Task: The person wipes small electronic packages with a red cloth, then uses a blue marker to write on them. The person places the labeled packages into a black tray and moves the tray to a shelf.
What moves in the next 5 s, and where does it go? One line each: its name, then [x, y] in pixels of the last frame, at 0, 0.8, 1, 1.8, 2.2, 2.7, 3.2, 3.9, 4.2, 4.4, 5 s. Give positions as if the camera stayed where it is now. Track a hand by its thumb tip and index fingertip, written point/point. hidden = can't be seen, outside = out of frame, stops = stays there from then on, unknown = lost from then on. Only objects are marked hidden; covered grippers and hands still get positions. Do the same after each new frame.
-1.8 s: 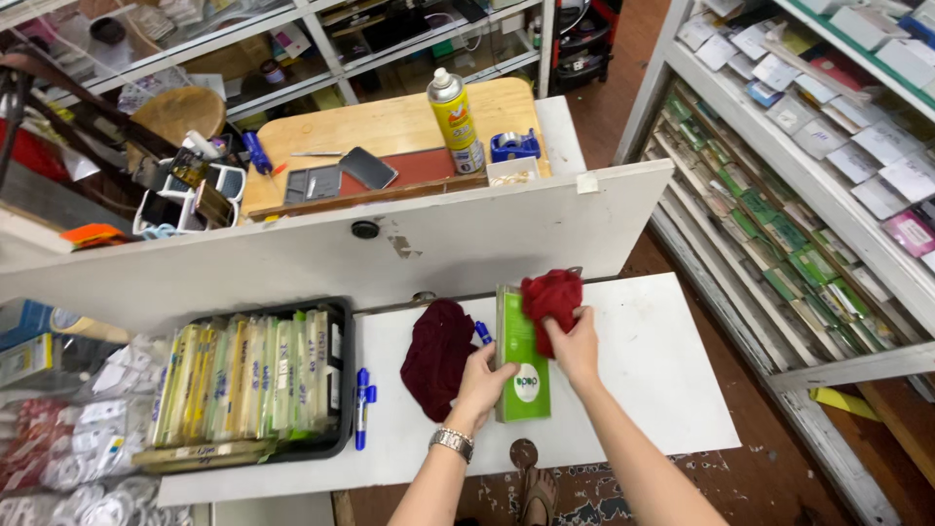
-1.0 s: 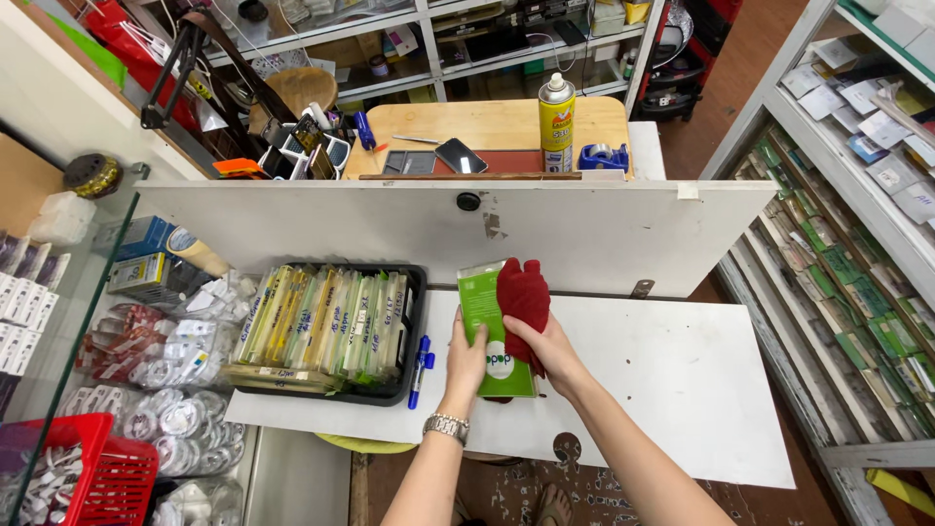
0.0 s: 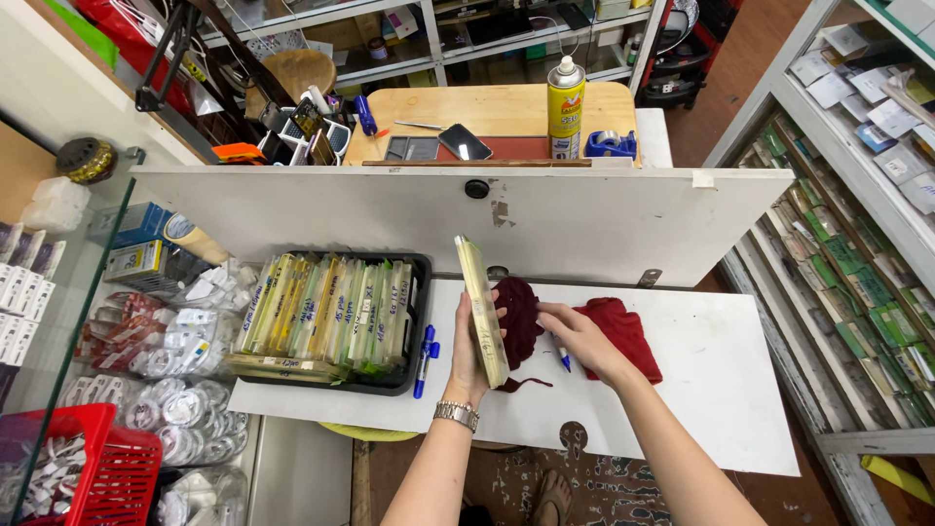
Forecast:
green flat package: [481, 311] [434, 307] [396, 292] [364, 296] [375, 300] [457, 293] [466, 297] [438, 295] [457, 300] [474, 299] [487, 305]
blue marker: [424, 361] [424, 361] [424, 361] [429, 368] [441, 362] [560, 282] [535, 288] [437, 367] stops
blue marker: [561, 352] [561, 352] [561, 352] [561, 352] [561, 352] [561, 352] [561, 352] [541, 320] [544, 317] [559, 277] [538, 301]
left hand: [462, 299]/[490, 290] [429, 318]/[429, 301] [384, 312]/[382, 298] [357, 314]/[352, 304] [365, 317]/[364, 306] [439, 311]/[440, 295] [450, 316]/[450, 303] [427, 317]/[426, 306] [444, 317]/[444, 303] [459, 316]/[459, 302] [478, 316]/[478, 308]
right hand: [546, 325]/[546, 311] [463, 307]/[443, 293] [446, 282]/[469, 246] [421, 384]/[435, 382] [433, 372]/[448, 372] [505, 280]/[508, 278] [495, 304]/[505, 315] [532, 340]/[542, 328] [541, 338]/[555, 319] [527, 291]/[534, 292] [499, 303]/[510, 300]

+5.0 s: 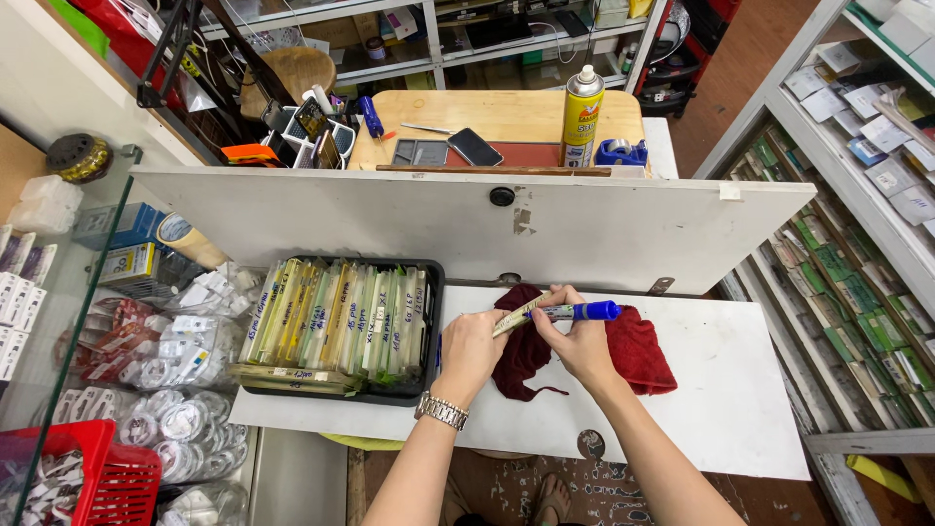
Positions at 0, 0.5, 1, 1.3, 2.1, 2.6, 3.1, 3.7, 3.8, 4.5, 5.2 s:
green flat package: [520, 314] [519, 314] [521, 314] [521, 315] [518, 315] [518, 315] [522, 312] [441, 309] [444, 309] [426, 294] [429, 315]
blue marker: [574, 311] [577, 310] [584, 304] [583, 304] [581, 301] [580, 300] [598, 292] [470, 326] [478, 318] [423, 332] [339, 353]
left hand: [511, 326]/[511, 318] [506, 330]/[508, 317] [508, 330]/[508, 319] [510, 331]/[509, 318] [506, 330]/[507, 318] [507, 331]/[507, 320] [502, 328]/[501, 319] [419, 292]/[433, 304] [405, 297]/[415, 298] [401, 347]/[405, 314] [275, 344]/[253, 320]
right hand: [534, 313]/[545, 310] [535, 309]/[547, 309] [542, 303]/[552, 306] [544, 302]/[553, 302] [545, 299]/[554, 301] [544, 296]/[554, 300] [559, 291]/[563, 293] [438, 341]/[451, 314] [444, 331]/[458, 305] [410, 325]/[422, 320] [324, 351]/[326, 338]

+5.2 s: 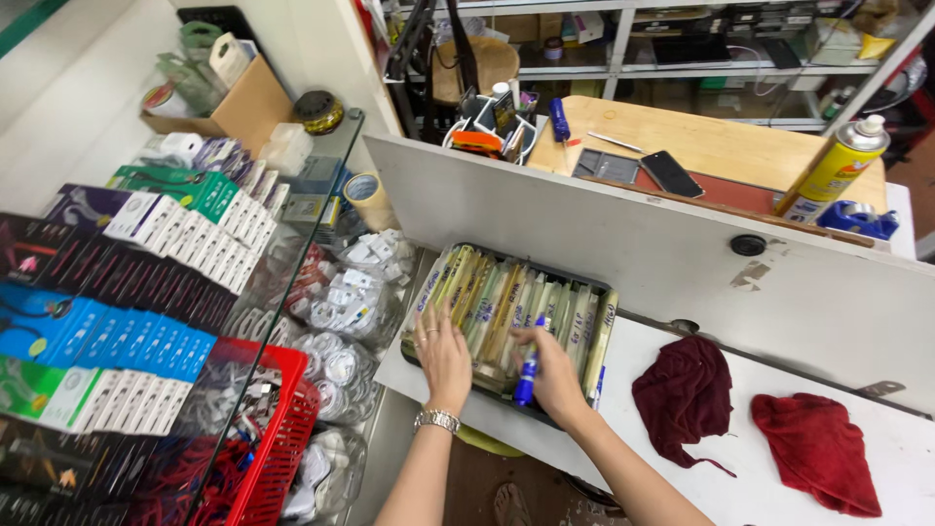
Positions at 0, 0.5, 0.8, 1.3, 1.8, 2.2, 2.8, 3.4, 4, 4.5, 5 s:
dark maroon cloth: [684, 397] [684, 397] [684, 397] [684, 397] [720, 405] [674, 389] [694, 387] [695, 402] [708, 441] stops
blue marker: [530, 361] [488, 384] [645, 363] [634, 377] [812, 418] [877, 431] [818, 425] [823, 415] [744, 406] [724, 360] [730, 385]
left hand: [462, 329]/[447, 300] [453, 352]/[438, 322] [411, 356]/[375, 371] [455, 378]/[425, 375] [740, 392]/[732, 373] [753, 423]/[746, 406] [712, 434]/[705, 376] [715, 414]/[706, 385] [682, 421]/[666, 403] [623, 395]/[621, 390] [617, 396]/[613, 374]
right hand: [518, 355]/[525, 343] [496, 385]/[483, 368] [633, 347]/[652, 338] [626, 371]/[633, 358] [798, 403]/[799, 395] [851, 415]/[822, 412] [799, 411]/[789, 397] [803, 399]/[799, 381] [732, 408]/[722, 385] [715, 353]/[714, 361] [728, 375]/[721, 388]

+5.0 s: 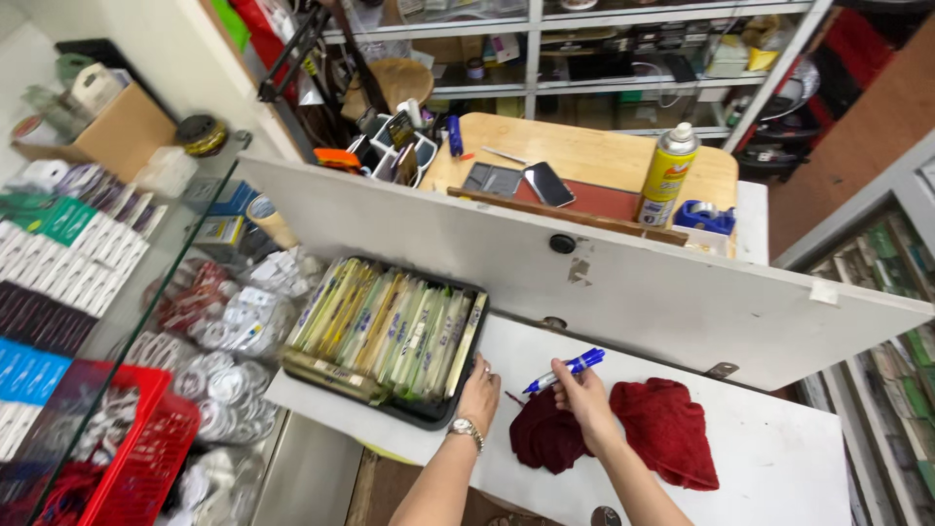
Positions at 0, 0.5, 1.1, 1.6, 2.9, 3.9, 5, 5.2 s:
blue marker: hidden hidden hidden [502, 405] hidden [448, 424] stops
blue marker: [562, 371] [603, 356] [596, 350] [566, 372] [513, 386] stops
black tray of yellow-green packages: [384, 340] [384, 340] [384, 340] [384, 340] [385, 341] [667, 495] outside outside
small blue marker cap: hidden [515, 357] [557, 375] [545, 384] hidden hidden hidden hidden
left hand: [488, 394]/[486, 373] [514, 367]/[517, 356] [549, 378]/[553, 364] [512, 396]/[494, 380] [334, 388]/[354, 384] outside outside outside
right hand: [556, 362]/[558, 375] [596, 345]/[595, 355] [596, 359]/[591, 357] [564, 388]/[561, 380] [473, 328]/[476, 336] [794, 484]/[774, 476] outside outside

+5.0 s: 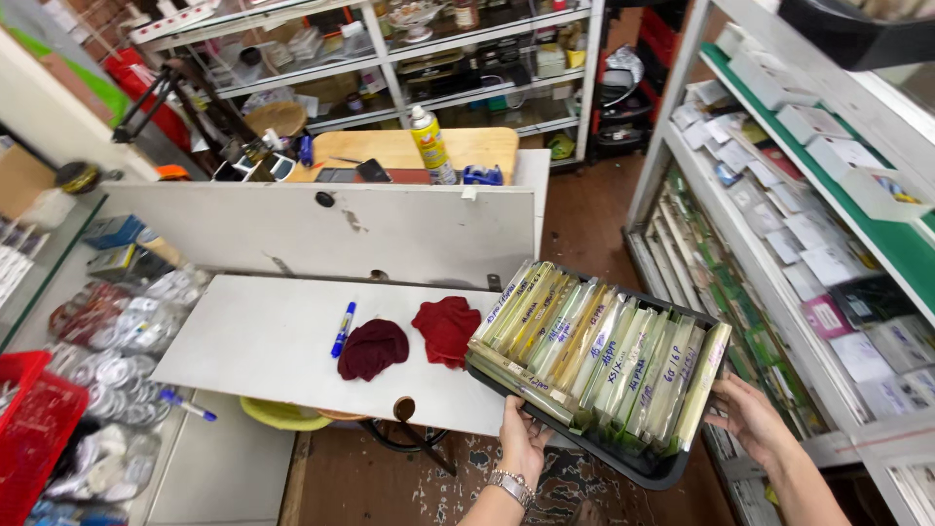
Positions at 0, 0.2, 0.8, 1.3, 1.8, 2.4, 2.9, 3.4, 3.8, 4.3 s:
black tray of yellow-green packages: [599, 368] [635, 364] [673, 237] [643, 153] [599, 85] [610, 53] [653, 63] [658, 85] stops
left hand: [517, 394]/[524, 409] [551, 380]/[554, 393] [587, 256]/[593, 259] [572, 178]/[577, 180] [547, 100]/[551, 103] [563, 67]/[564, 70] [610, 73]/[611, 76] [617, 93]/[618, 99] [616, 89]/[619, 95] [616, 97]/[616, 103]
right hand: [717, 380]/[701, 378] [758, 397]/[740, 390] [754, 288]/[745, 286] [718, 181]/[703, 188] [653, 119]/[644, 126] [662, 86]/[646, 95] [698, 94]/[688, 105] [698, 107]/[686, 120] stops

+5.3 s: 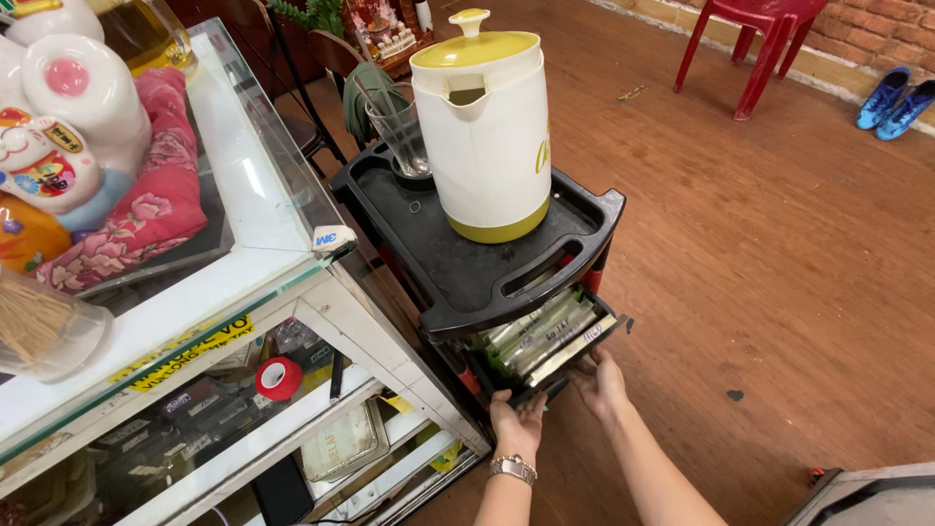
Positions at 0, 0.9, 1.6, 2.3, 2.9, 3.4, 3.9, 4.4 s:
left hand: [509, 389]/[525, 389] [582, 511]/[597, 489] unknown
right hand: [594, 341]/[576, 339] [602, 498]/[591, 452] unknown

